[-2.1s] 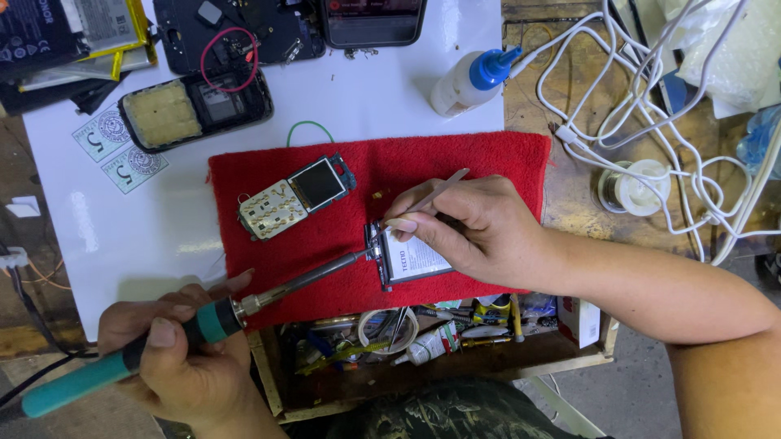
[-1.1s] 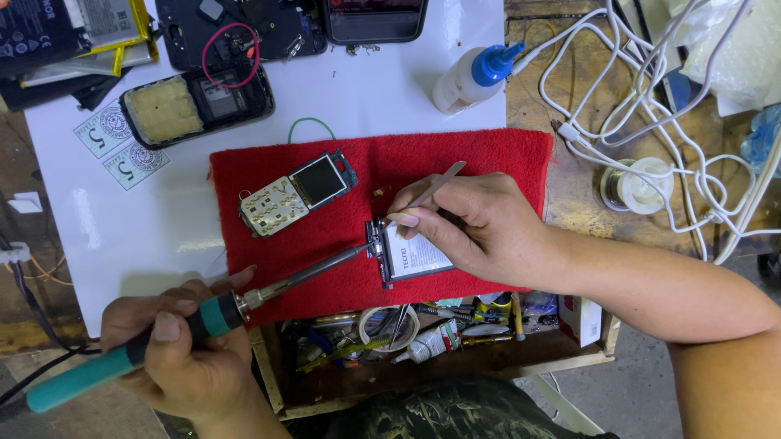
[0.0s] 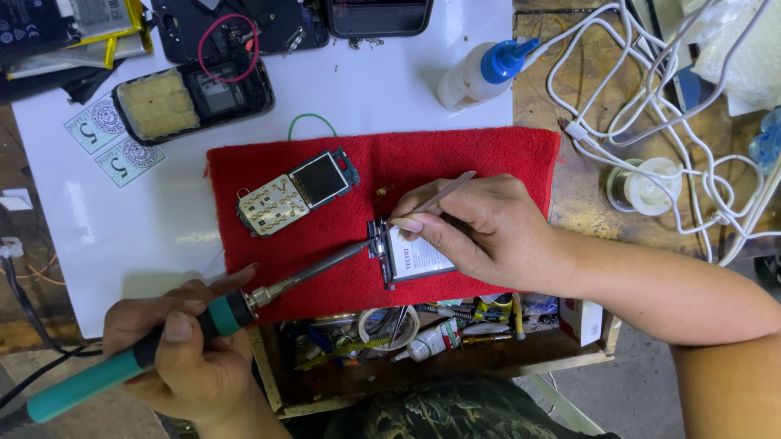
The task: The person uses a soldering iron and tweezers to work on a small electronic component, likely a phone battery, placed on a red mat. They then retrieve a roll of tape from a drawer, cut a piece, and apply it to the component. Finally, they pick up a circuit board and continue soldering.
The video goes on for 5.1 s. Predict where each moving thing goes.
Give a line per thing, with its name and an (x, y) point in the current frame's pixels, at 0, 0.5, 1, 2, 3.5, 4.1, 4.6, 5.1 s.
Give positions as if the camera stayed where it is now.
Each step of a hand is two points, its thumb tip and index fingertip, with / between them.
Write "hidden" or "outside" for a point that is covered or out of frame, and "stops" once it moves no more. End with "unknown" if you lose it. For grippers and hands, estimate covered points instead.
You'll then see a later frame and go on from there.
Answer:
teal and black soldering iron: (222, 317) (222, 318) (222, 316) (166, 305) (233, 358) (240, 379) (237, 384) (228, 388)
metal tweezers: (432, 201) (432, 199) (432, 199) (434, 195) (444, 204) (452, 210) stops
left hand: (174, 317)/(184, 308) (175, 315)/(186, 309) (173, 315)/(185, 308) (153, 326)/(148, 314) (204, 319)/(217, 323) (210, 359)/(244, 362) (222, 367)/(244, 363) (195, 365)/(234, 369)
right hand: (416, 222)/(411, 222) (416, 221)/(411, 224) (415, 221)/(410, 221) (418, 219)/(419, 221) (429, 223)/(420, 214) (434, 229)/(420, 218) stops

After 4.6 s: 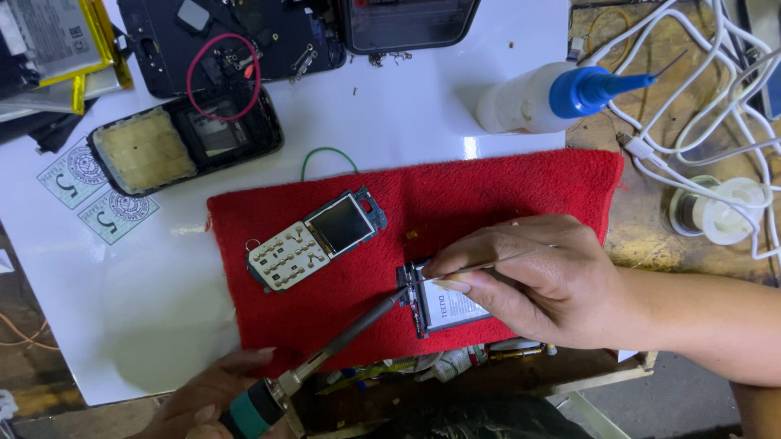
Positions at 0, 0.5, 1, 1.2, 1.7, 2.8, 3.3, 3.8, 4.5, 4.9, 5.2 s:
teal and black soldering iron: (249, 413) (239, 417) (222, 418) (216, 419) (219, 415) (221, 415) (224, 416) (226, 417) (223, 424) outside outside
metal tweezers: (486, 263) (484, 262) (500, 247) (498, 248) (491, 250) (487, 251) (486, 250) (488, 248) (494, 246) (521, 235) (565, 223)
left hand: (232, 399)/(255, 389) (202, 397)/(244, 394) (189, 402)/(227, 404) (182, 400)/(217, 404) (188, 389)/(225, 406) (182, 393)/(213, 372) (177, 414)/(188, 384) (179, 419)/(187, 389) (176, 414)/(201, 393) (154, 418)/(155, 402) (126, 404)/(163, 401)
right hand: (466, 285)/(450, 268) (465, 283)/(450, 268) (467, 271)/(477, 273) (467, 271)/(469, 273) (465, 270)/(467, 272) (463, 275)/(463, 273) (461, 272)/(461, 273) (463, 271)/(462, 270) (470, 267)/(479, 273) (494, 258)/(499, 266) (535, 241)/(524, 245)

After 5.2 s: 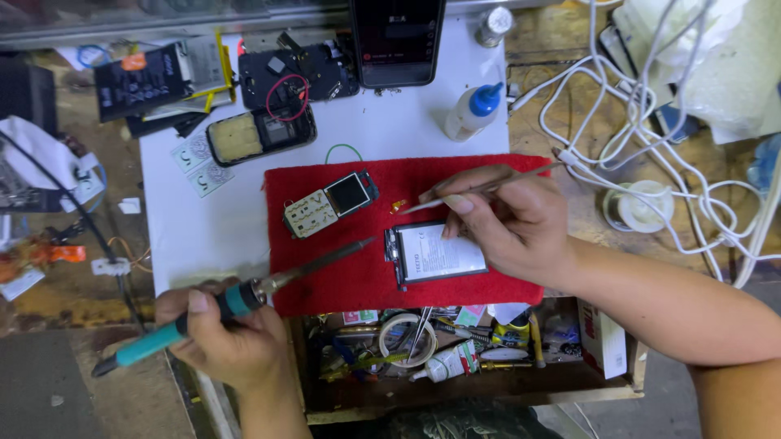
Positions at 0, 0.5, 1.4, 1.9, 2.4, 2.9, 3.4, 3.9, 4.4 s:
teal and black soldering iron: (236, 301) outside outside outside outside outside outside outside hidden
metal tweezers: (482, 188) (436, 176) (461, 168) (456, 181) (582, 166) (572, 184) stops
phone battery with white label: (439, 252) (439, 252) (439, 252) (439, 252) (439, 252) (439, 252) (454, 243) (485, 247) (439, 331)
left hand: (189, 297)/(209, 310) outside outside outside outside (134, 346)/(149, 321) (302, 400)/(311, 377) outside outside/(326, 390)
right hand: (463, 198)/(460, 206) (436, 211)/(444, 218) (464, 219)/(463, 219) (455, 230)/(489, 236) (596, 228)/(587, 215) (590, 236)/(611, 214) (472, 285)/(475, 229) (479, 277)/(484, 230) (457, 368)/(446, 339)

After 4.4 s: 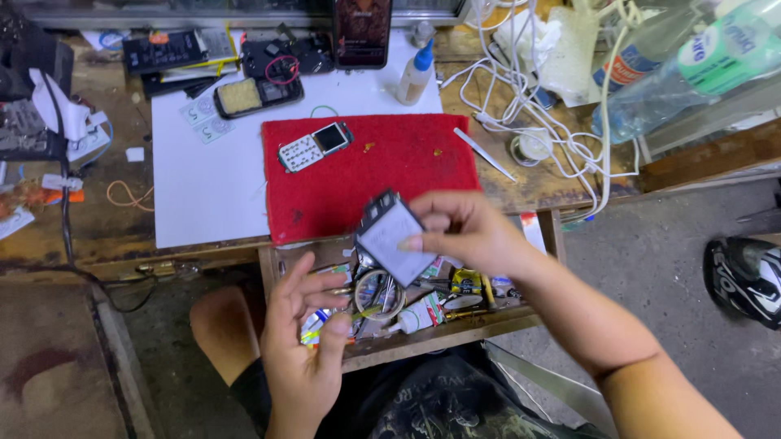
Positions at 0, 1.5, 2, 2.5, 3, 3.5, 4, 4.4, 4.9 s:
phone battery with white label: (397, 238) (384, 358) (385, 362) (381, 357) (376, 361) (392, 382) (399, 404) (398, 413) (389, 403)
left hand: (349, 312)/(313, 260) (371, 346)/(364, 325) (371, 350)/(368, 329) (370, 348)/(367, 331) (369, 351)/(352, 326) (380, 355)/(375, 357) (385, 379)/(383, 383) (380, 386)/(376, 378) (377, 389)/(370, 377)
right hand: (412, 247)/(402, 229) (399, 331)/(380, 314) (399, 336)/(380, 319) (388, 319)/(380, 325) (387, 331)/(381, 331) (398, 348)/(389, 349) (400, 364)/(393, 365) (400, 373)/(386, 374) (403, 375)/(392, 375)

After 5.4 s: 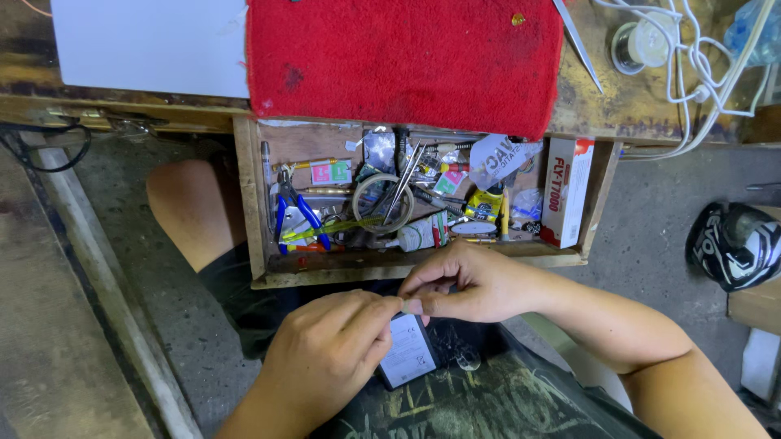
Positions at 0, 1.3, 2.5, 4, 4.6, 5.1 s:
phone battery with white label: (405, 348) (403, 354) (400, 353) (395, 321) (398, 313) (480, 121)
left hand: (385, 330)/(391, 303) (390, 337)/(384, 317) (385, 328)/(379, 315) (384, 314)/(374, 279) (377, 290)/(373, 277) (383, 289)/(374, 260)
right hand: (421, 305)/(402, 305) (414, 320)/(402, 316) (417, 321)/(401, 319) (408, 291)/(399, 290) (409, 287)/(399, 280) (486, 78)/(477, 78)

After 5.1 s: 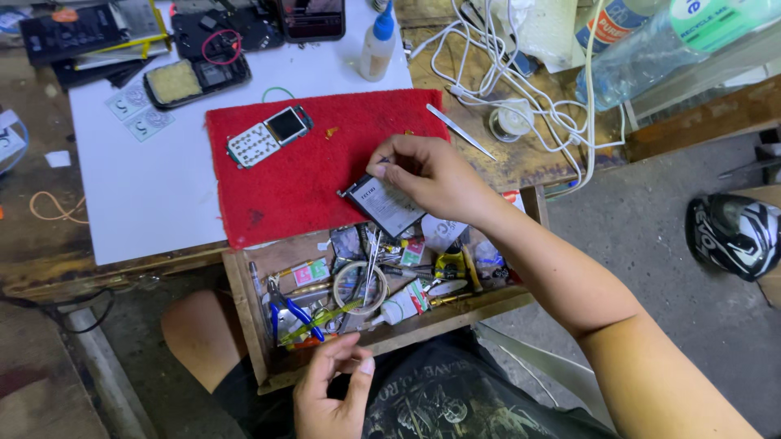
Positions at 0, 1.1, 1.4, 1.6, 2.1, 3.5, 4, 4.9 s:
roll of masking tape: (359, 288) (359, 288) (359, 288) (359, 288) (368, 292) (380, 351) (380, 383) (394, 368)
left hand: (368, 361)/(353, 337) (328, 337)/(317, 326) (302, 329)/(296, 332) (305, 321)/(301, 324) (306, 320)/(301, 323) (373, 389)/(348, 365) (360, 401)/(344, 390) (384, 401)/(367, 386)
right hand: (379, 173)/(374, 175) (471, 269)/(468, 259) (462, 269)/(458, 260) (419, 313)/(405, 305) (390, 323)/(380, 309) (398, 377)/(389, 365) (415, 379)/(400, 372) (416, 385)/(404, 380)

